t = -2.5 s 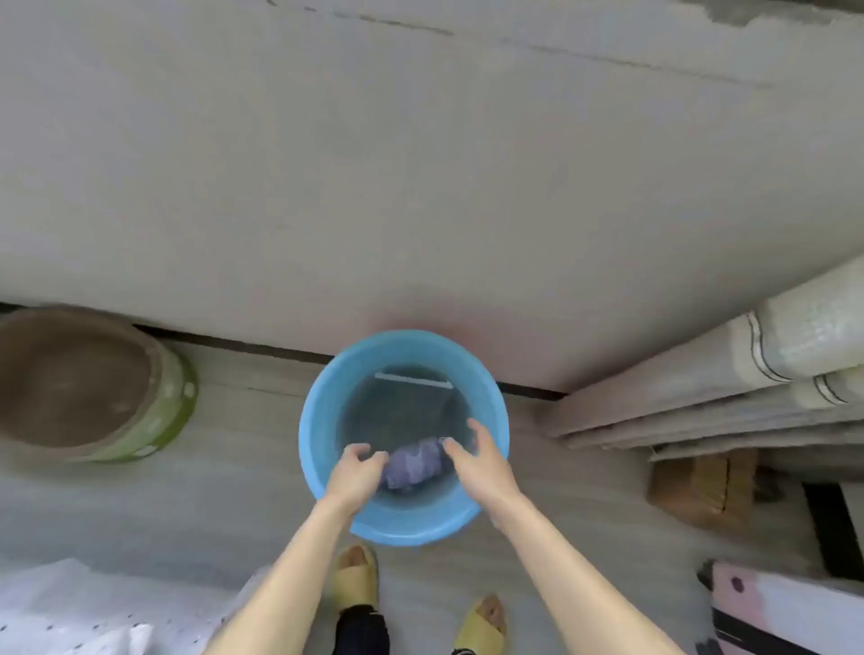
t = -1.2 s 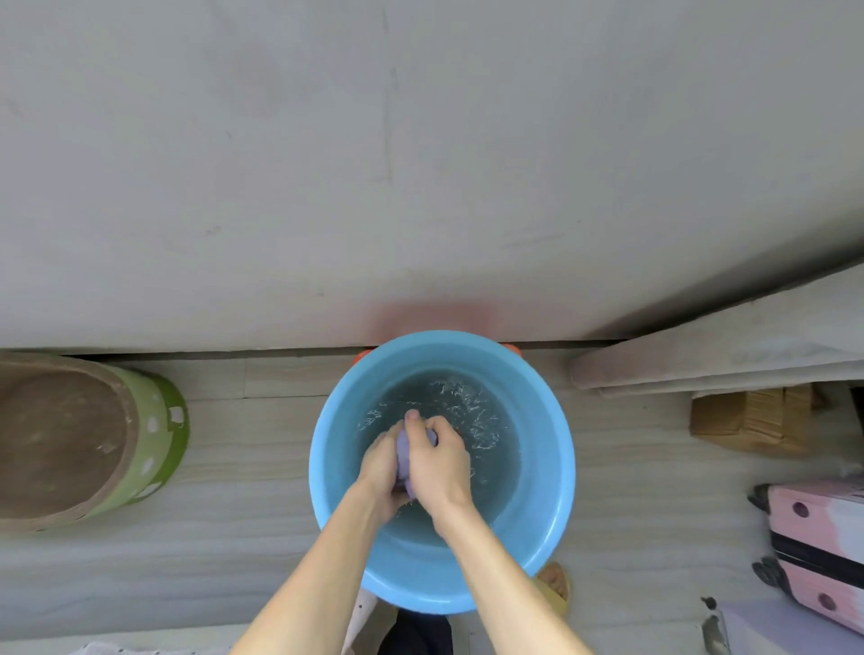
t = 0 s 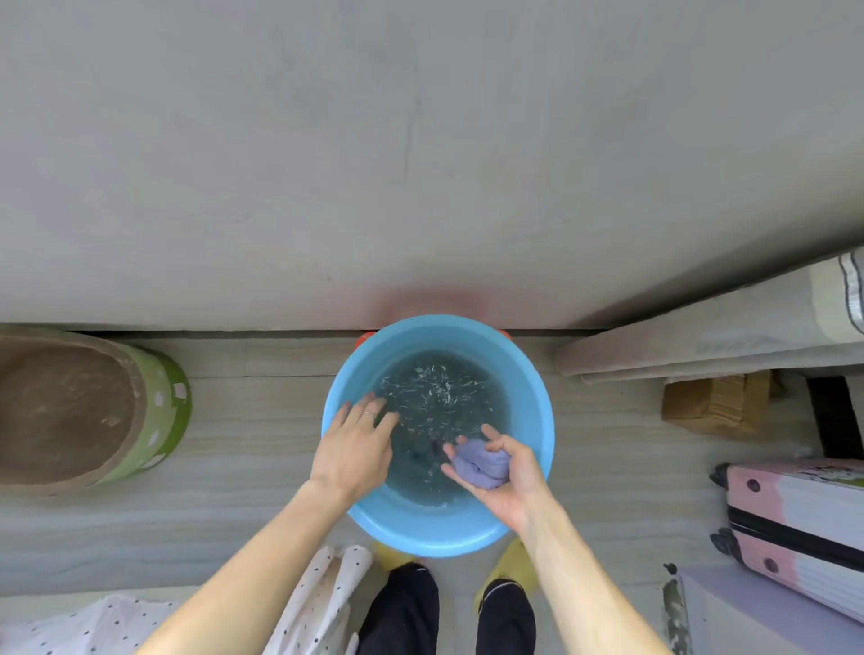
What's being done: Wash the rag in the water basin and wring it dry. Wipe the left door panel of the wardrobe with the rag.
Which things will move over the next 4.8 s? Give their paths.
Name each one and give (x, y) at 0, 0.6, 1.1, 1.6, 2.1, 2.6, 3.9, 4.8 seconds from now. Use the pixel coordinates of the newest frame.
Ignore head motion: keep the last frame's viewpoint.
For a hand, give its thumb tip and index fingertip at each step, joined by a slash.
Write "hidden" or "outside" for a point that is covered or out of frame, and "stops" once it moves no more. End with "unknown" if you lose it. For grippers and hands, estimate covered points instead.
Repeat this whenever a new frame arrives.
small purple rag: (481, 463) (465, 447) (479, 458) (464, 458) (456, 457) (446, 471) (779, 555) hidden
left hand: (373, 461)/(381, 435) (369, 448)/(378, 428) (363, 442)/(373, 401) (373, 434)/(368, 384) (376, 432)/(368, 384) (377, 434)/(366, 385) (770, 553)/(771, 550) unknown
right hand: (479, 454)/(474, 430) (474, 416)/(470, 432) (472, 424)/(470, 422) (458, 435)/(453, 420) (459, 418)/(464, 438) (443, 428)/(443, 439) (832, 520)/(752, 481) unknown

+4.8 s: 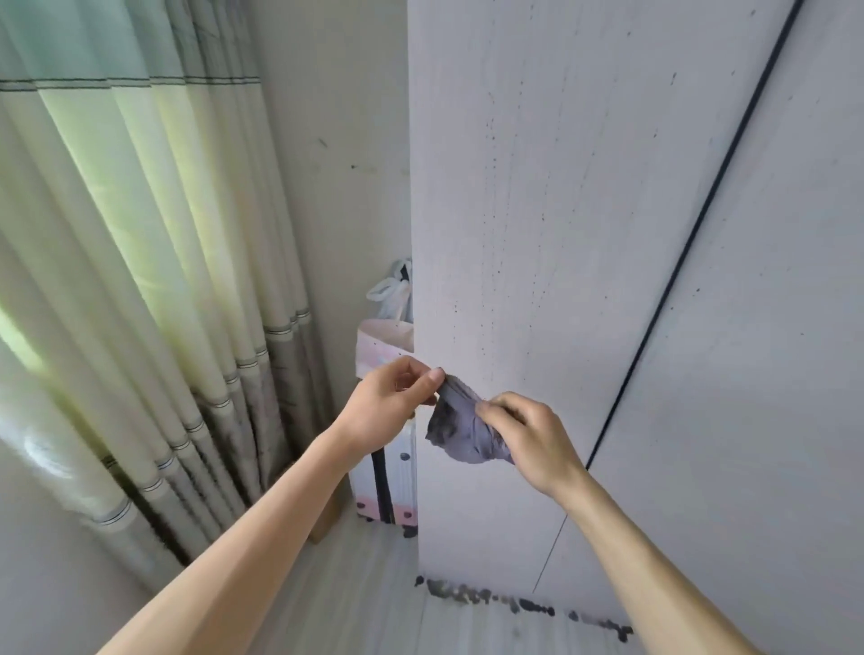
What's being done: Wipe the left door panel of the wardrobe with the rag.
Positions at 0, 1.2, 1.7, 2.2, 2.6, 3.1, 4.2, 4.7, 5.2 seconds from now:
small purple rag: (464, 424) (449, 412) (461, 485) (492, 491) (482, 484) (489, 518) (503, 216) outside outside
left hand: (440, 369)/(431, 389) (446, 402)/(448, 409) (453, 454)/(452, 463) (466, 477)/(477, 461) (477, 449)/(454, 472) (465, 491)/(470, 461) (488, 216)/(491, 189) outside outside
right hand: (481, 403)/(489, 433) (481, 347)/(482, 373) (488, 478)/(504, 443) (508, 463)/(506, 444) (514, 465)/(514, 461) (508, 497)/(527, 464) (516, 222)/(501, 202) outside outside

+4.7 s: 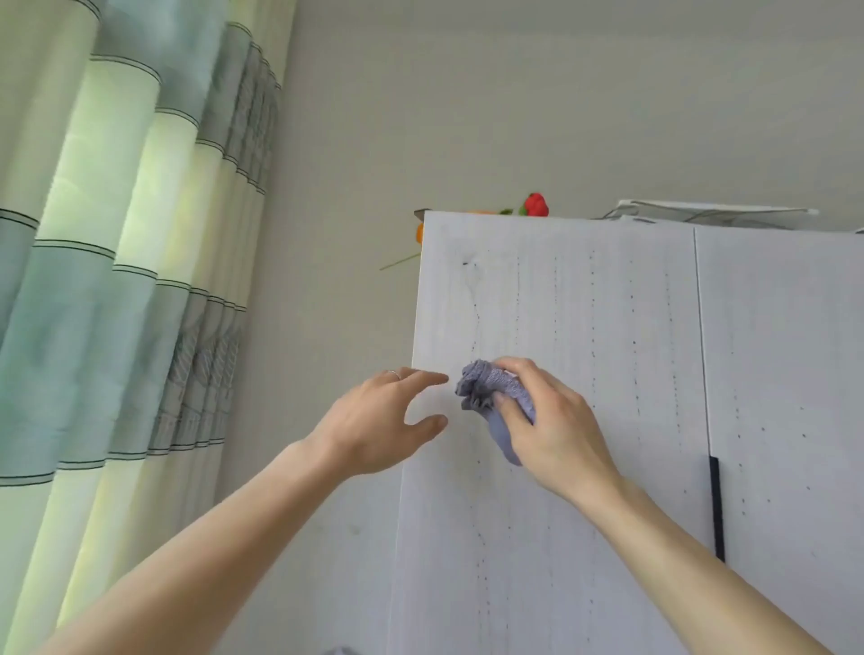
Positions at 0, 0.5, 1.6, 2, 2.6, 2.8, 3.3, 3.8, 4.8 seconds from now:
small purple rag: (495, 398) (498, 216) (482, 239) (455, 294) (477, 324) (559, 269) (544, 288) (632, 248) (505, 281)
left hand: (442, 414)/(446, 372) (425, 350)/(420, 307) (421, 356)/(416, 315) (422, 359)/(415, 317) (420, 360)/(412, 318) (422, 359)/(415, 317) (424, 362)/(414, 321) (425, 360)/(410, 321) (432, 378)/(419, 335)
right hand: (499, 392)/(492, 367) (516, 218)/(507, 189) (504, 261)/(480, 221) (475, 319)/(454, 280) (500, 336)/(473, 308) (580, 280)/(556, 255) (564, 298)/(541, 273) (656, 268)/(636, 237) (509, 299)/(504, 274)

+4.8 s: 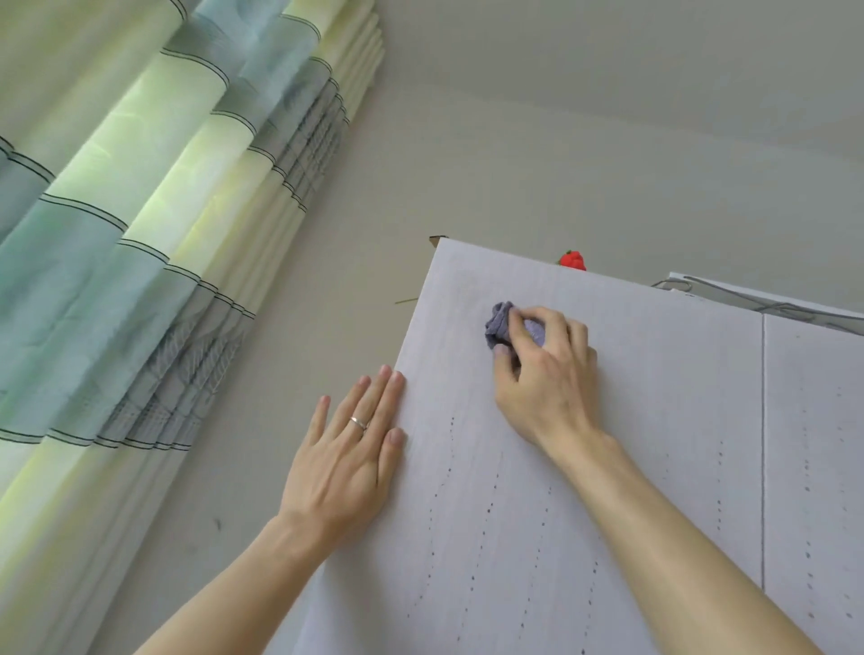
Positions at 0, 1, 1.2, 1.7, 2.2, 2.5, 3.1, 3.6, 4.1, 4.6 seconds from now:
small purple rag: (510, 330) (464, 260) (443, 360) (437, 434) (512, 426) (557, 422) (646, 428) (625, 634) outside outside
left hand: (392, 427)/(392, 371) (384, 433)/(389, 380) (384, 432)/(389, 379) (382, 432)/(388, 379) (383, 435)/(386, 383) (385, 443)/(398, 391) (388, 442)/(395, 392) (386, 453)/(390, 400) (345, 539)/(352, 475) (313, 606)/(324, 534)
right hand: (511, 351)/(511, 322) (471, 269)/(462, 250) (452, 370)/(441, 345) (447, 439)/(437, 408) (526, 439)/(514, 404) (576, 433)/(559, 400) (672, 445)/(649, 409) outside/(628, 605) outside/(535, 620) (484, 645)/(460, 610)

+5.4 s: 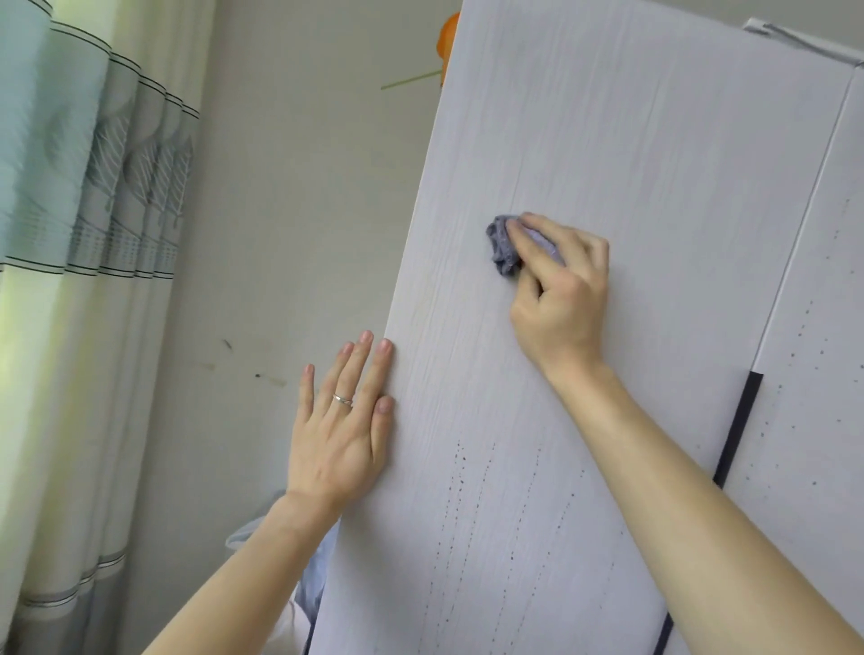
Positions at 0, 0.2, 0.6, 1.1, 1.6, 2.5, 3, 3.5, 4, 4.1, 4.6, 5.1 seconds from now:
small purple rag: (516, 246) (423, 391) (425, 255) (549, 317) (598, 387) (615, 562) (682, 477) (679, 507) (620, 562) (634, 535) (592, 507) (554, 502)
left hand: (376, 395)/(376, 340) (372, 400)/(369, 345) (356, 436)/(358, 388) (348, 460)/(352, 410) (345, 472)/(389, 418) (390, 464)/(406, 405) (394, 466)/(401, 406) (395, 490)/(397, 426) (364, 554)/(364, 487) (364, 557)/(362, 491) (362, 571)/(358, 503) (364, 576)/(359, 508)
right hand: (541, 255)/(517, 222) (442, 379)/(409, 359) (449, 265)/(422, 230) (571, 332)/(552, 296) (613, 396)/(589, 363) (627, 557)/(605, 532) (707, 489)/(690, 461) (700, 528)/(688, 493) (641, 584)/(629, 548) (658, 558)/(646, 524) (618, 520)/(603, 492) (573, 518)/(556, 488)

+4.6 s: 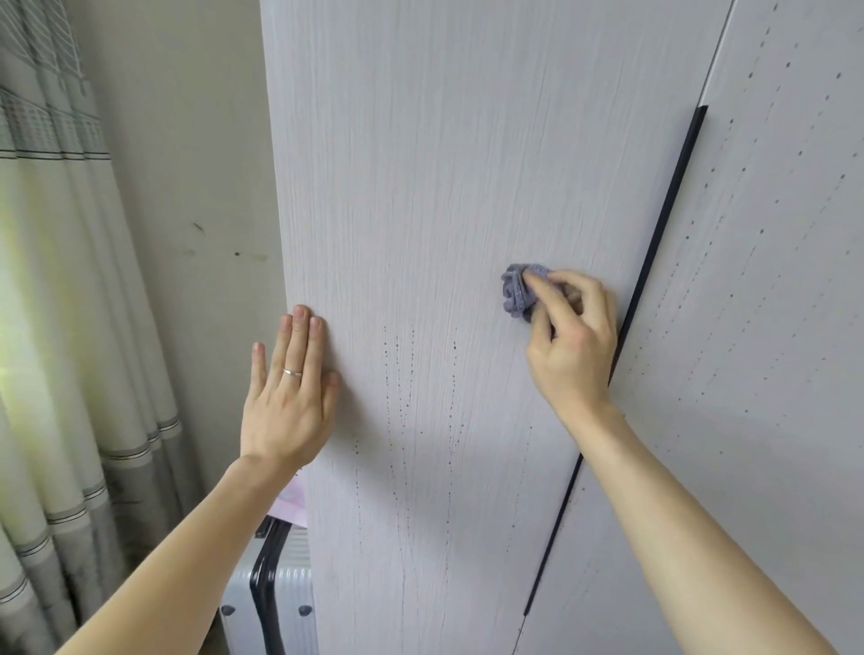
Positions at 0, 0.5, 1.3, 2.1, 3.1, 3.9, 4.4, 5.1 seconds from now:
small purple rag: (527, 290) (488, 291) (408, 426) (343, 202) (309, 294) (446, 386) (462, 473) (513, 507)
left hand: (324, 375)/(306, 319) (326, 378)/(308, 323) (307, 403)/(305, 349) (292, 408)/(283, 354) (295, 431)/(292, 417) (301, 443)/(297, 384) (364, 448)/(364, 395) (374, 449)/(365, 393)
right hand: (552, 298)/(537, 274) (507, 303)/(490, 277) (435, 430)/(399, 409) (368, 208)/(343, 178) (334, 302)/(299, 269) (465, 400)/(448, 374) (476, 478)/(455, 471) (519, 514)/(504, 512)

